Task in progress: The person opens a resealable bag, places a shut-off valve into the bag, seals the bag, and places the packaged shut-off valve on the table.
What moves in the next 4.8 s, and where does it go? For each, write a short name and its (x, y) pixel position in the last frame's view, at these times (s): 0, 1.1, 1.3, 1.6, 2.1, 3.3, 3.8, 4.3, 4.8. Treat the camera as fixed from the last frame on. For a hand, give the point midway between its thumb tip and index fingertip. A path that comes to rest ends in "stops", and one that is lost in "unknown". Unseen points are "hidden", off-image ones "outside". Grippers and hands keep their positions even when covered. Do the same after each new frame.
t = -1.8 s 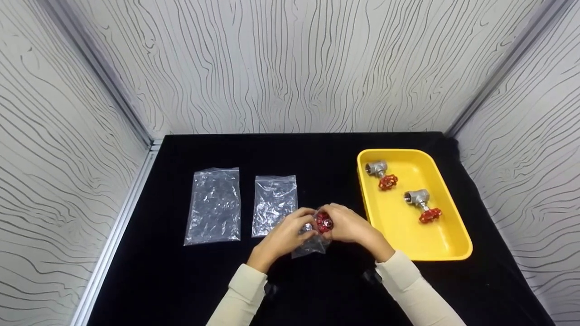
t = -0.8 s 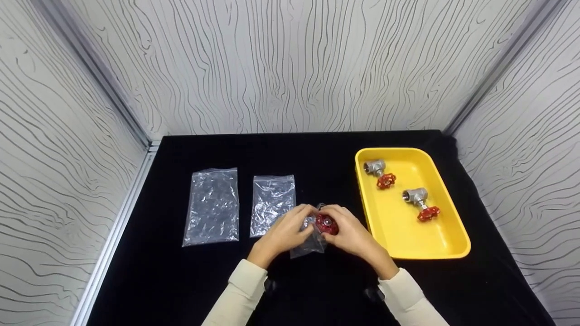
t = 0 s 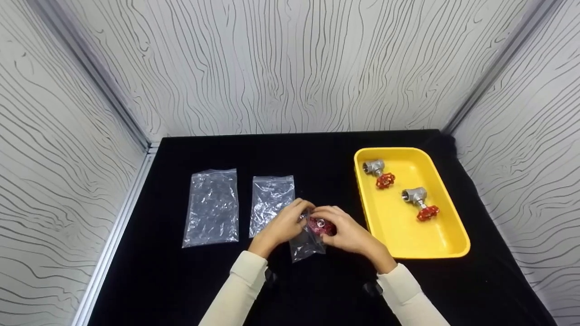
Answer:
shut-off valve with red handwheel: (316, 225) (319, 223) (320, 224) (319, 224) (318, 225) (315, 229) (314, 232) (312, 239) (312, 230)
small clear resealable bag: (308, 238) (310, 241) (311, 241) (310, 242) (309, 242) (310, 240) (310, 237) (311, 236) (311, 227)
left hand: (318, 221) (315, 225) (315, 225) (314, 225) (312, 225) (306, 225) (302, 223) stops
right hand: (324, 233) (338, 236) (339, 235) (339, 234) (341, 229) (343, 224) (341, 217) stops

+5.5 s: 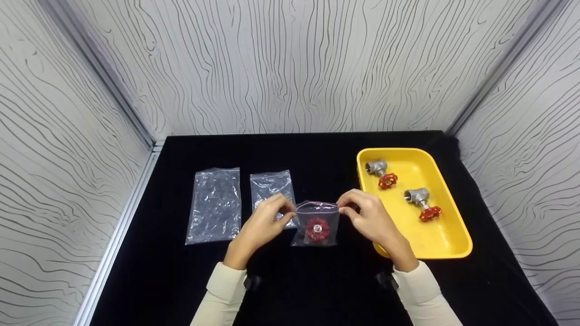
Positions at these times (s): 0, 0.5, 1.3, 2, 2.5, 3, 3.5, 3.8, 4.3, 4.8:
right hand: (346, 215) (341, 224) (325, 225) (308, 220) (305, 224) (306, 223) (306, 222) (304, 222) (311, 221) (311, 222)

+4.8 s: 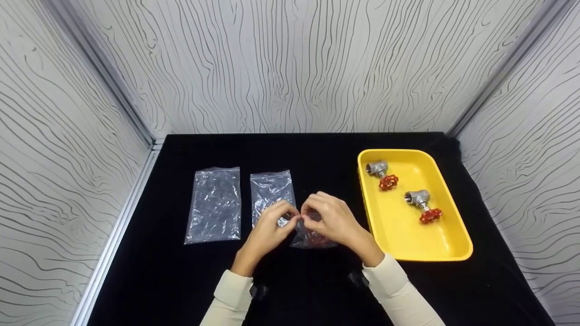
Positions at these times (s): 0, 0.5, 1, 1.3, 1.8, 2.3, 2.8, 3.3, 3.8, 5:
left hand: (305, 225) (307, 225) (308, 225) (307, 226) (313, 227) stops
right hand: (311, 223) (316, 222) (315, 223) (319, 223) (320, 226) (323, 225) (324, 227) (325, 225) (328, 226) (334, 225)

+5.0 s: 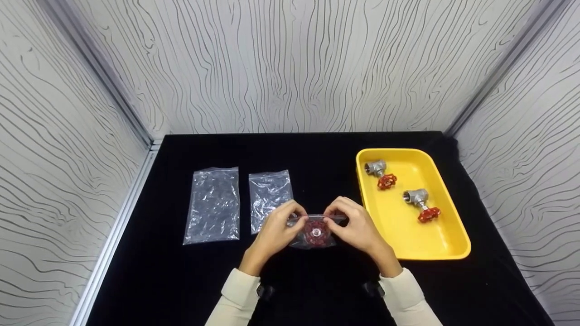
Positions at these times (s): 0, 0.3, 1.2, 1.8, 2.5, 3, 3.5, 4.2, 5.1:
left hand: (313, 225) (313, 225) (312, 226) (313, 225) (313, 224) (314, 224) (313, 224) (314, 223) (317, 239)
right hand: (333, 224) (333, 225) (336, 224) (341, 225) (344, 225) (349, 225) (336, 228) (327, 239) (325, 238)

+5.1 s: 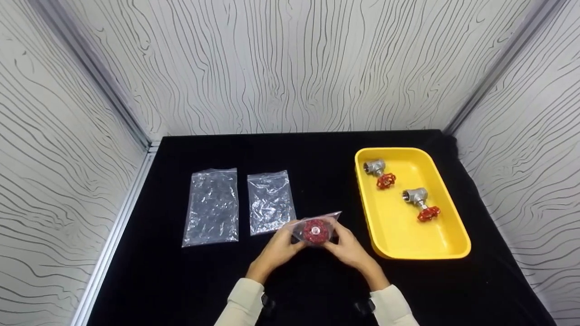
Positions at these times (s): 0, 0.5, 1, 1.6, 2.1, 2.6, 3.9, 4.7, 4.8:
shut-off valve with red handwheel: (315, 232) (315, 228) (316, 225) (324, 205) (326, 197) (330, 197) stops
small clear resealable bag: (315, 229) (315, 225) (315, 216) (321, 195) (322, 188) (326, 189) stops
left hand: (316, 240) (314, 238) (318, 233) (325, 212) (330, 208) (333, 207) (334, 207) (311, 201) (308, 201)
right hand: (325, 239) (326, 238) (329, 233) (339, 217) (342, 211) (345, 211) (350, 210) (347, 206) (346, 206)

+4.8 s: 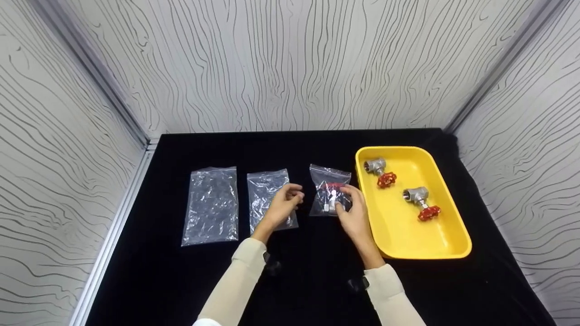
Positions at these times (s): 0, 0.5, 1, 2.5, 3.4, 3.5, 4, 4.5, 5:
medium clear resealable bag: (271, 200) (271, 200) (271, 200) (279, 209) (291, 210) (292, 211) (294, 216) (299, 221) (304, 217)
left hand: (309, 200) (296, 205) (276, 207) (269, 218) (280, 218) (281, 215) (283, 212) (290, 213) (285, 208)
right hand: (347, 205) (326, 208) (311, 214) (309, 225) (317, 220) (317, 221) (321, 226) (328, 214) (334, 210)

